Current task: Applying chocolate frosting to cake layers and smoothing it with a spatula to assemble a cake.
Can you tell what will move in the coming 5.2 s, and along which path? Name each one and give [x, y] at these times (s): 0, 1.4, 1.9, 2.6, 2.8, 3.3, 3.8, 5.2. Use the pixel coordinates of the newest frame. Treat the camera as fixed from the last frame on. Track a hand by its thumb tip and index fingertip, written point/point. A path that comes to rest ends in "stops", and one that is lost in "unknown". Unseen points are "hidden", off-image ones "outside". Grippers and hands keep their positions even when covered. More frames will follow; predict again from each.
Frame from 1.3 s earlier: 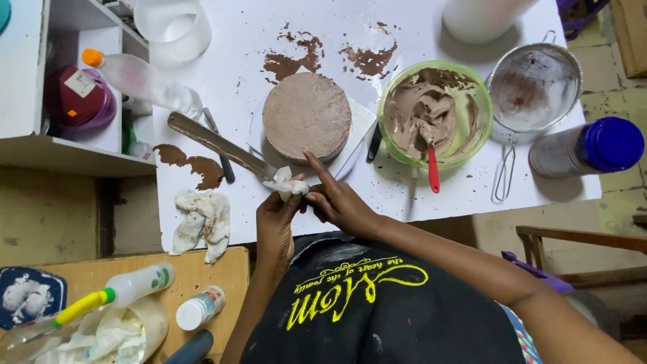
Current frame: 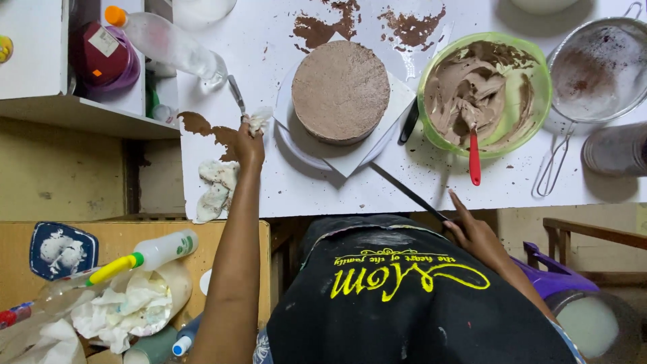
long black-handled knife: [414, 196] [439, 152] [481, 178] stops
small crumpled stained tissue: [259, 121] [269, 137] stops
white paper towel: hidden outside outside [164, 233] [302, 162] [351, 164] [434, 178] [414, 130]
left hand: [259, 130]/[246, 117] [233, 189]/[226, 184] [95, 312]/[89, 320] [128, 269]/[125, 263] [297, 182]/[293, 192] [406, 233]/[378, 152] [318, 178]/[320, 166] [282, 107]/[279, 107]
right hand: [445, 225]/[450, 189] [466, 135]/[466, 128] [454, 154]/[450, 140] [353, 199]/[340, 161] [315, 202]/[308, 161] [386, 151]/[372, 164] [440, 169]/[444, 162] [402, 138]/[415, 140]

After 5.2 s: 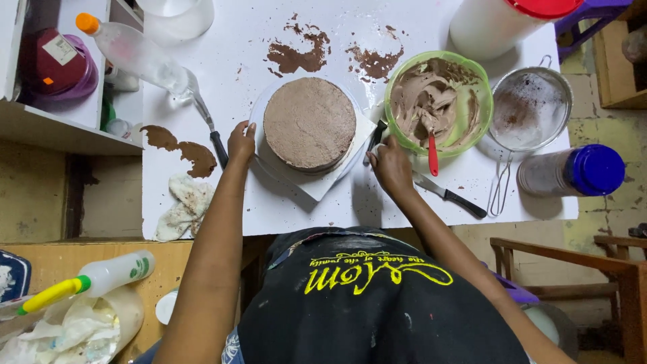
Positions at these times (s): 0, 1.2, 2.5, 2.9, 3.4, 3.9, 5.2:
white paper towel: [378, 149] [363, 131] [374, 164] [362, 138] [361, 148] [348, 162] [343, 150]
left hand: [252, 124]/[250, 124] [252, 123]/[249, 125] [276, 168]/[252, 156] [275, 168]/[252, 157] [278, 170]/[260, 166] [294, 178]/[280, 178] [254, 168]/[245, 158]
right hand: [367, 157]/[379, 159] [366, 145]/[354, 139] [371, 166]/[376, 156] [361, 147]/[359, 142] [357, 151]/[354, 147] [350, 174]/[341, 163] [349, 159]/[340, 153]

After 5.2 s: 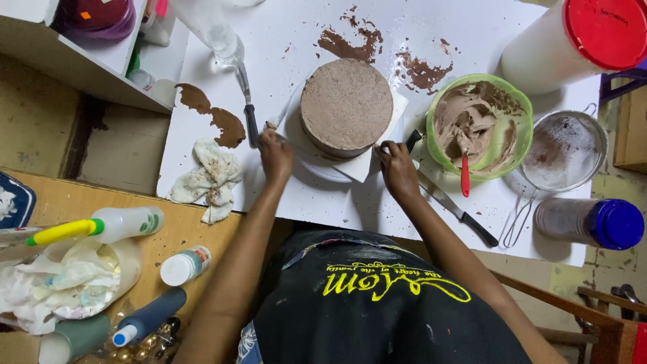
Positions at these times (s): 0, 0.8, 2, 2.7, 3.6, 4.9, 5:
white paper towel: [382, 149] [367, 162] [402, 190] [408, 185] [382, 188] [417, 175] [413, 182]
chocolate frosted cake on square board: [346, 106] [343, 109] [344, 109] [353, 104] [349, 114] [360, 117] [360, 117]
left hand: [285, 147]/[277, 135] [309, 179]/[310, 182] [305, 176]/[301, 172] [323, 182]/[317, 172] [308, 177]/[295, 170] [237, 175]/[210, 167] [220, 176]/[209, 170]
right hand: [382, 159]/[374, 151] [369, 171]/[361, 163] [406, 186]/[397, 186] [399, 183]/[407, 174] [383, 184]/[387, 176] [424, 179]/[422, 168] [417, 179]/[413, 171]

